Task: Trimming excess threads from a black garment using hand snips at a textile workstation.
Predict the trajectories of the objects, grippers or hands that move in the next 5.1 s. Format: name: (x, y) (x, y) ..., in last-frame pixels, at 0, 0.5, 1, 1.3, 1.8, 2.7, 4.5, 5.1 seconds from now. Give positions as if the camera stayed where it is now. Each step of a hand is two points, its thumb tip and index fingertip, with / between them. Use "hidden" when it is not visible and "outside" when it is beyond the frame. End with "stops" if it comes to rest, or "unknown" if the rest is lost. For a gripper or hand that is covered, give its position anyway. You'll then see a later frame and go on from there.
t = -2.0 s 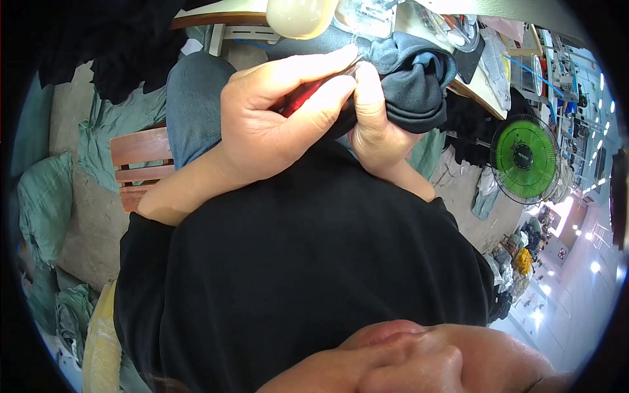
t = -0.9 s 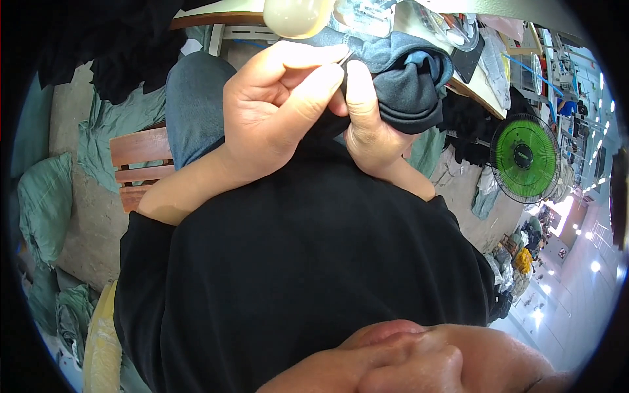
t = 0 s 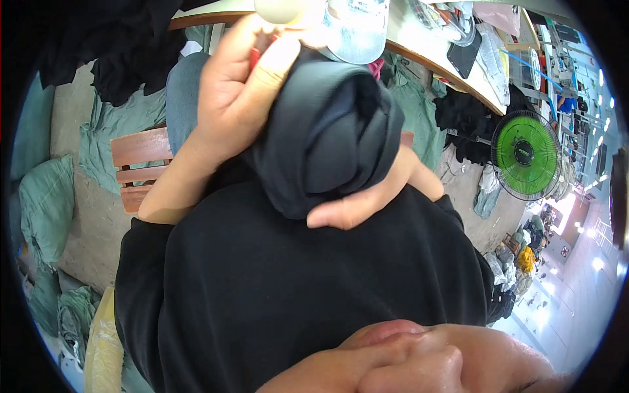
black garment with white band: (329, 133) (335, 93) (347, 96) (340, 97) (346, 97) stops
red-handled thread snips: (258, 57) (227, 128) (286, 92) (262, 69) (291, 91) (290, 88) (283, 94) (281, 100)
left hand: (286, 47)/(303, 21) (263, 129)/(287, 109) (299, 105)/(329, 50) (302, 69)/(305, 55) (300, 92)/(325, 58) (296, 86)/(323, 60) (300, 90)/(322, 62) (298, 93)/(321, 63)
right hand: (320, 202)/(304, 153) (359, 86)/(357, 67) (365, 79)/(365, 66) (358, 81)/(356, 81) (359, 87)/(362, 72) (350, 93)/(351, 79) (347, 85)/(347, 74) (350, 92)/(348, 75)

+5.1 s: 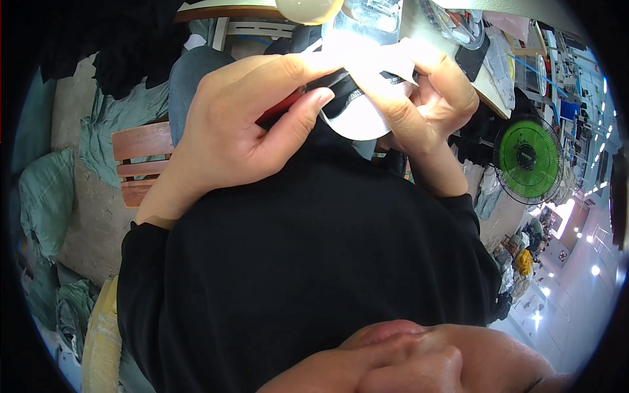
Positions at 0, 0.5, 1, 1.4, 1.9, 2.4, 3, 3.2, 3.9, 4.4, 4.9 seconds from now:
red-handled thread snips: (290, 99) (290, 67) (284, 88) (288, 97) (289, 96) (313, 80) (280, 80) (283, 84) (291, 90) (317, 76) (306, 80)
left hand: (308, 93)/(332, 63) (304, 76)/(329, 46) (304, 92)/(316, 56) (306, 93)/(320, 60) (304, 93)/(318, 60) (302, 88)/(318, 62) (302, 77)/(317, 44) (312, 84)/(323, 46) (307, 87)/(320, 56) (300, 87)/(316, 60) (296, 63)/(305, 39)
right hand: (359, 93)/(359, 76) (358, 89)/(363, 81) (361, 91)/(372, 73) (357, 88)/(362, 78) (356, 89)/(361, 79) (352, 91)/(354, 80) (360, 85)/(365, 71) (361, 86)/(363, 76) (354, 82)/(358, 82) (354, 97)/(354, 82) (354, 90)/(356, 76)

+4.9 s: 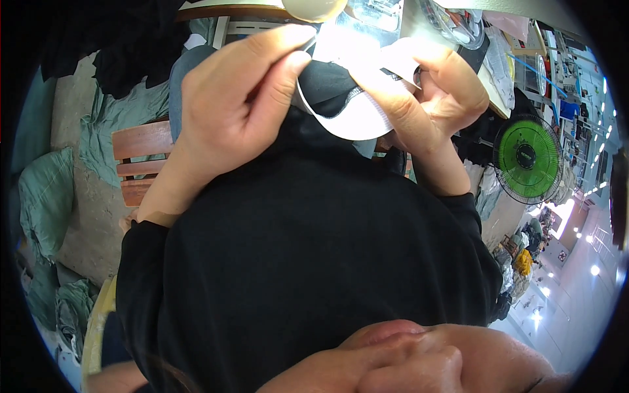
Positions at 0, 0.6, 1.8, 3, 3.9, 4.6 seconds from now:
black garment with white band: (349, 96) (354, 96) (350, 93) (348, 94) (410, 89) (411, 65)
red-handled thread snips: (309, 78) (294, 85) (296, 84) (284, 90) (305, 70) (332, 78)
left hand: (299, 61)/(308, 38) (315, 91)/(332, 48) (314, 82)/(334, 45) (313, 81)/(328, 57) (325, 85)/(334, 35) (354, 87)/(366, 43)
right hand: (356, 89)/(358, 75) (369, 77)/(377, 63) (358, 88)/(357, 81) (362, 86)/(360, 82) (471, 76)/(441, 52) (396, 49)/(400, 39)

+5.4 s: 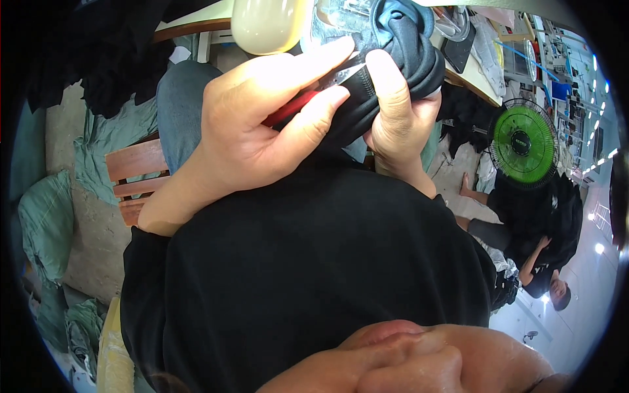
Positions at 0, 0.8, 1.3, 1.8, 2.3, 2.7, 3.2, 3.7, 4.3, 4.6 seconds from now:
red-handled thread snips: (310, 94) (310, 88) (311, 93) (309, 88) (304, 90) (306, 96) (300, 97) (298, 94) (296, 89) (294, 88)
left hand: (334, 102)/(349, 53) (333, 92)/(352, 50) (338, 91)/(346, 51) (329, 88)/(337, 43) (332, 93)/(334, 50) (327, 95)/(341, 48) (328, 98)/(340, 55) (326, 95)/(337, 56) (319, 93)/(330, 57) (317, 93)/(329, 57)
right hand: (370, 55)/(386, 61) (359, 69)/(369, 61) (348, 66)/(365, 73) (346, 67)/(365, 75) (353, 65)/(366, 72) (351, 65)/(363, 74) (359, 59)/(373, 73) (353, 62)/(366, 78) stops

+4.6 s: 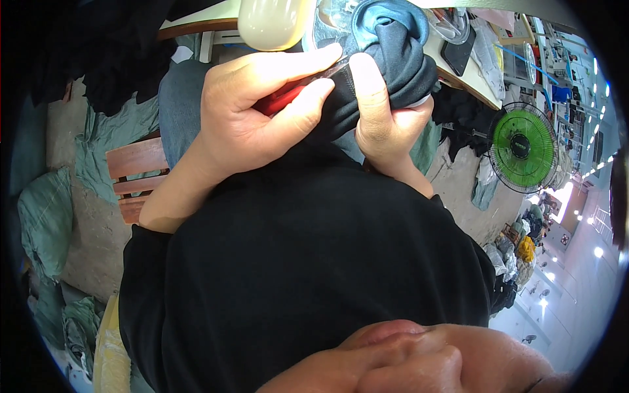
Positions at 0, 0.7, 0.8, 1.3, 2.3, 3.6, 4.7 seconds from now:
right hand: (352, 62)/(363, 80) (348, 66)/(361, 73) (351, 66)/(362, 74) (356, 66)/(367, 76) (350, 67)/(366, 81) (351, 71)/(361, 72) (341, 71)/(361, 72)

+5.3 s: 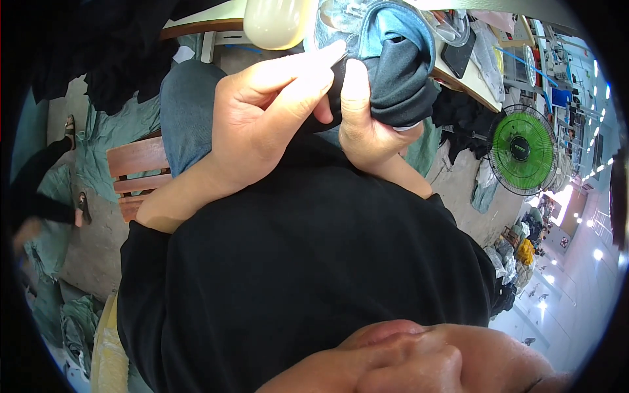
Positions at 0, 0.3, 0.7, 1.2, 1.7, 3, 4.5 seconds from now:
black garment with white band: (391, 77) (391, 74) (390, 74) (388, 75) (328, 167) (330, 104) (348, 106)
red-handled thread snips: hidden hidden (307, 87) (302, 91) (303, 84) (245, 46) (311, 100)
left hand: (322, 86)/(342, 61) (316, 80)/(338, 58) (334, 91)/(337, 49) (324, 83)/(331, 51) (276, 82)/(293, 39) (288, 51)/(303, 48) (307, 112)/(342, 75)
right hand: (343, 70)/(359, 71) (345, 68)/(358, 76) (346, 70)/(359, 74) (347, 72)/(355, 75) (346, 215)/(336, 189) (360, 156)/(350, 73) (354, 111)/(360, 102)

